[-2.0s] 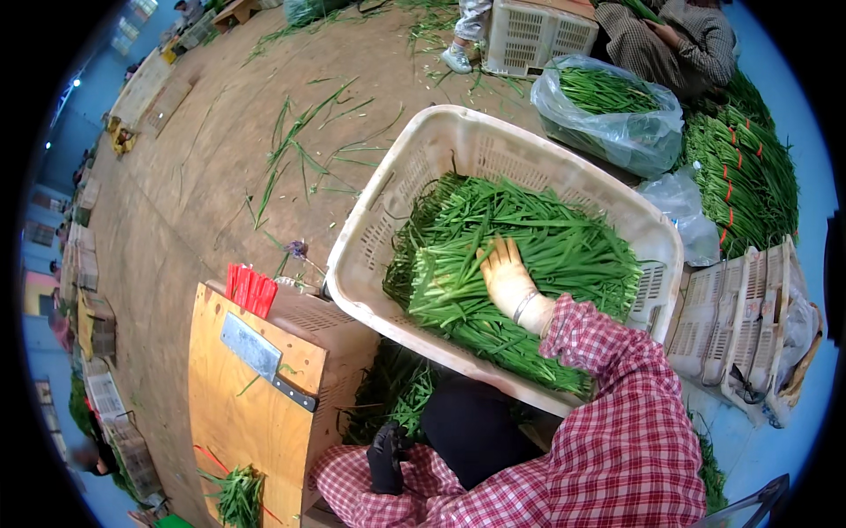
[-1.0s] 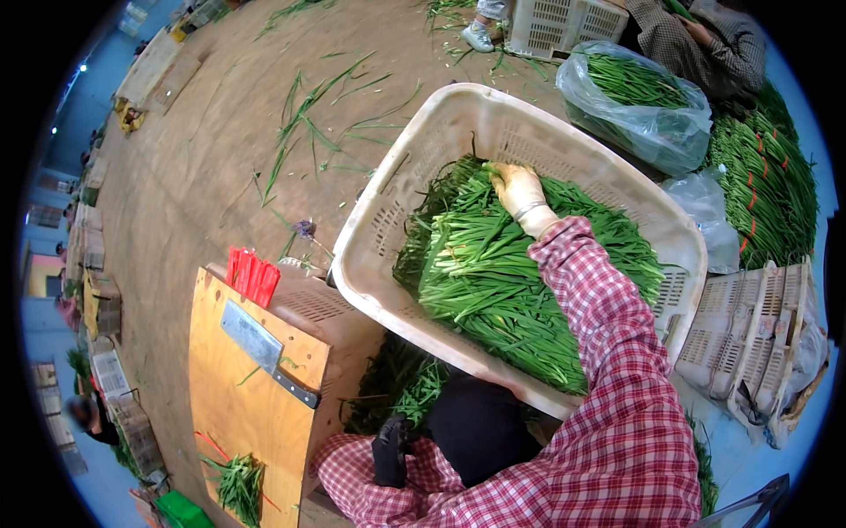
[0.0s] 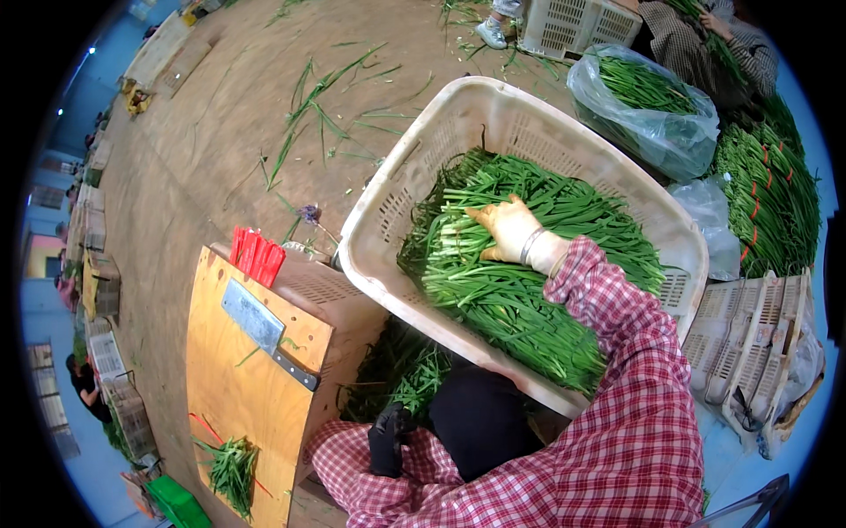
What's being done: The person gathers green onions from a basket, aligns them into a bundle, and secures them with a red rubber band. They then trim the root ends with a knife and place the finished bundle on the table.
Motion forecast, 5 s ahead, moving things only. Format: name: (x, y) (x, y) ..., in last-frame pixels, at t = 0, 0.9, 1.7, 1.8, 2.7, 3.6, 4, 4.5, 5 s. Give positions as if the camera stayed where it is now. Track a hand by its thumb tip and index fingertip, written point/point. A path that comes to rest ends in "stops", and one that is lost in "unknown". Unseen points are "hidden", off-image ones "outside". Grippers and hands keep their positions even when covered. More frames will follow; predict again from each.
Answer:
bunch of green onions: (531, 235) (522, 214) (512, 234) (516, 238) (524, 217) (502, 240) (496, 250) (502, 256) (578, 216)
left hand: (394, 415)/(400, 407) (399, 410)/(404, 403) (398, 410)/(404, 402) (399, 411)/(404, 403) (393, 401)/(396, 390) (462, 271)/(472, 259) (458, 278)/(471, 269) (469, 256)/(469, 229) (469, 267)/(460, 236)
right hand: (484, 258)/(470, 207) (473, 234)/(464, 202) (485, 262)/(468, 219) (476, 295)/(462, 221) (470, 241)/(467, 217) (497, 273)/(477, 210) (485, 281)/(471, 219) (483, 279)/(477, 240) (569, 236)/(560, 187)

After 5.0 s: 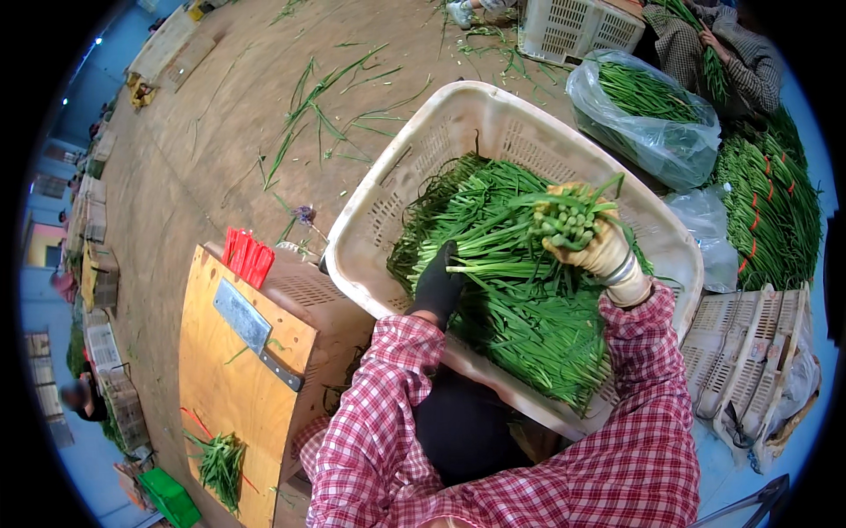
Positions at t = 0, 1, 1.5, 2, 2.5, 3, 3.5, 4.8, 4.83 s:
bunch of green onions: (566, 227) (750, 260) outside outside (273, 511) (128, 495) (163, 435) (164, 419) (167, 426)
left hand: (458, 274)/(450, 242) (430, 265)/(436, 253) (315, 500)/(419, 484) outside (287, 521)/(294, 493) (209, 490)/(185, 470) (196, 447)/(178, 424) (177, 515)/(155, 483) (175, 511)/(154, 479)
right hand: (555, 248)/(548, 197) (750, 260)/(787, 209) outside outside (218, 509)/(226, 483) outside/(129, 527) (197, 472)/(165, 441) (130, 421)/(119, 405) (131, 427)/(119, 410)

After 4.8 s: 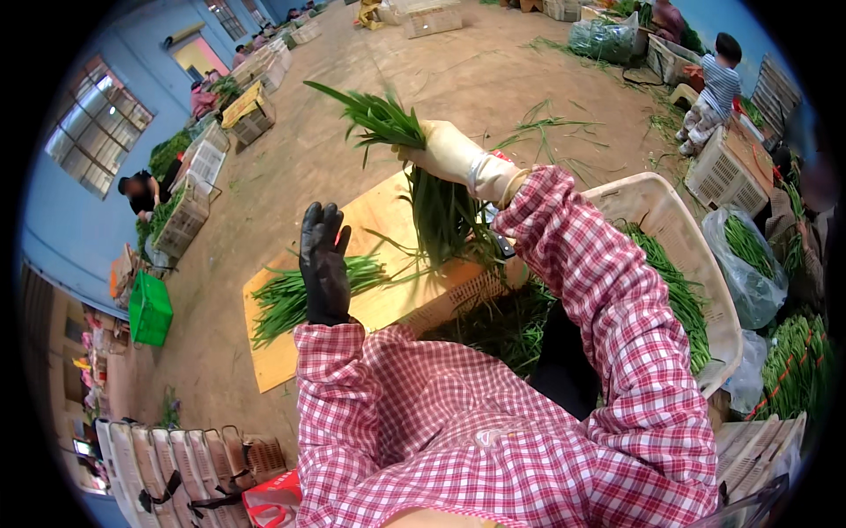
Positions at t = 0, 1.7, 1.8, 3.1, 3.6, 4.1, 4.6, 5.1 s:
bunch of green onions: (431, 182) (359, 304) (354, 302) (350, 302) (354, 308) (357, 313) (345, 318) (356, 327)
left hand: (315, 240)/(317, 209) (296, 288)/(312, 271) (290, 293)/(306, 276) (275, 314)/(290, 295) (279, 318)/(292, 302) (282, 324)/(292, 306) (274, 336)/(283, 318) (283, 330)/(292, 313)
right hand: (397, 153)/(392, 139) (435, 325)/(416, 332) (439, 327)/(419, 335) (488, 306)/(479, 305) (447, 288)/(430, 292) (459, 306)/(435, 289) (542, 275)/(542, 302) (461, 313)/(447, 272)

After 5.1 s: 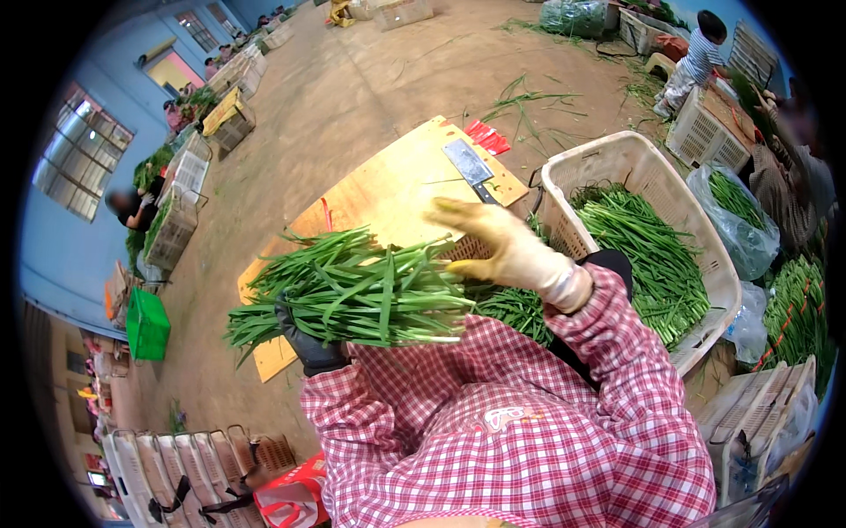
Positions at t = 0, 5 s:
right hand: (460, 258)/(443, 216) (450, 318)/(426, 303)

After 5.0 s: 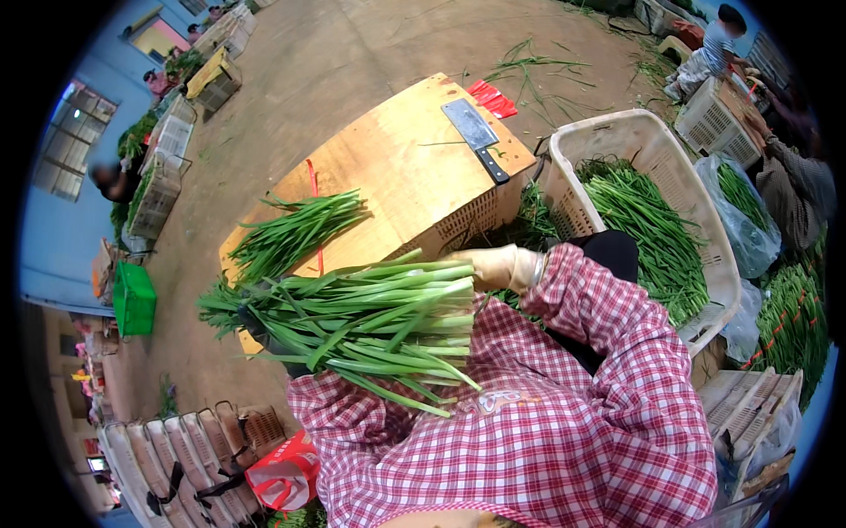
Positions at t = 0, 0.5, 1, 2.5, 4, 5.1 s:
right hand: (446, 299)/(420, 281) (500, 262)/(500, 253) (412, 284)/(380, 277) (493, 261)/(491, 184) (460, 252)/(443, 226) (488, 229)/(482, 227)

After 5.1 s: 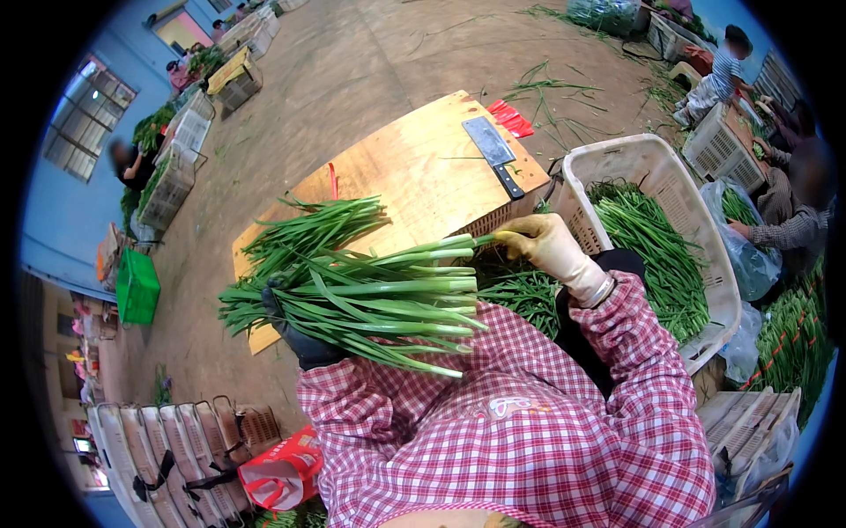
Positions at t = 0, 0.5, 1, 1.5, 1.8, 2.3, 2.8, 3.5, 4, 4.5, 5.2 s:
bunch of green onions: (354, 301) (352, 298) (354, 301) (353, 301) (353, 297) (357, 299) (357, 294) (359, 291) (354, 287) (340, 255) (382, 282)
left hand: (271, 291)/(281, 273) (269, 288)/(278, 272) (271, 288)/(279, 275) (264, 293)/(275, 275) (261, 292)/(279, 264) (262, 291)/(285, 259) (267, 291)/(284, 264) (276, 281)/(286, 268) (269, 283)/(278, 268) (327, 239)/(341, 220) (338, 246)/(353, 239)
right hand: (502, 240)/(497, 238) (445, 327)/(431, 299) (448, 309)/(460, 281) (497, 280)/(488, 278) (501, 290)/(493, 270) (446, 282)/(430, 268) (506, 278)/(493, 271) (509, 281)/(509, 264) (532, 237)/(533, 227) (398, 292)/(394, 200) (450, 248)/(440, 282)

